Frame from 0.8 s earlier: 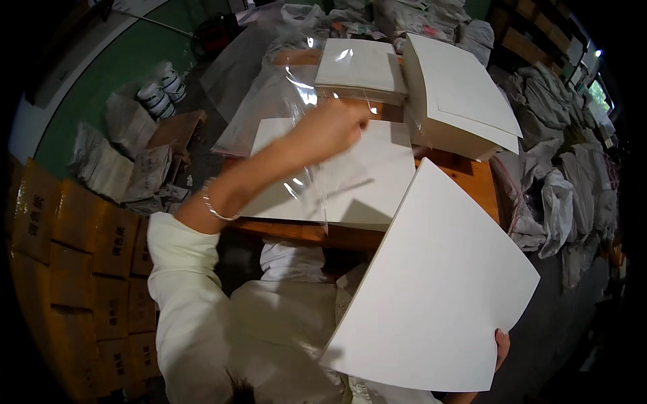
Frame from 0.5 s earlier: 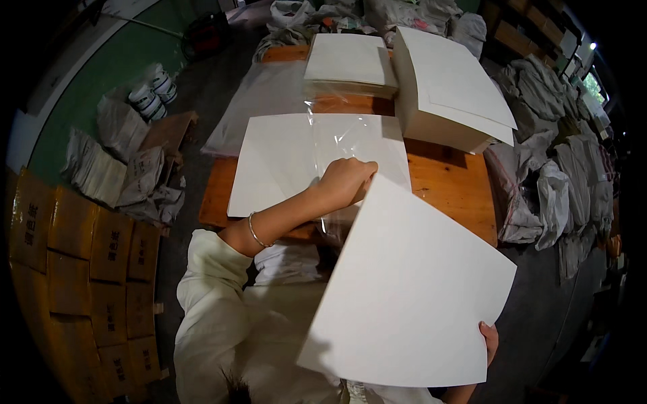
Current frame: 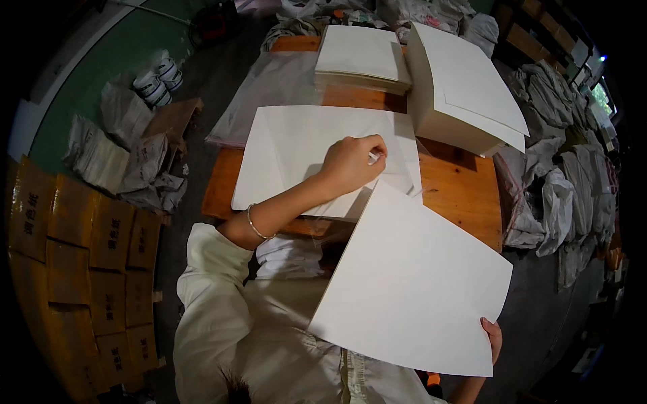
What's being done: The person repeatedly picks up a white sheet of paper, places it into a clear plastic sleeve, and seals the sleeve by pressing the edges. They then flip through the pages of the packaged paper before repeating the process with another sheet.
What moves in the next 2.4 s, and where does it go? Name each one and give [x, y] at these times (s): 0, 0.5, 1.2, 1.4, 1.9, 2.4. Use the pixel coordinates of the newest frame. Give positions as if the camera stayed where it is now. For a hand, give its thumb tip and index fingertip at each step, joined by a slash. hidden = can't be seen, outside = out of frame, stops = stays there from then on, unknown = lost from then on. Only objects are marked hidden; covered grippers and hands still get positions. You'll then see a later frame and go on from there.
bundle of white paper sheets: [417, 283] [426, 255] [429, 250] [428, 248] [415, 242] [405, 232]
left hand: [384, 161]/[383, 158] [361, 197]/[366, 175] [325, 213]/[321, 211] [322, 215]/[319, 210] [315, 212]/[314, 204] [303, 203]/[307, 194]
right hand: [488, 318]/[475, 307] [481, 308]/[473, 301] [483, 302]/[476, 296] [481, 299]/[474, 293] [468, 298]/[463, 291] [458, 310]/[456, 301]

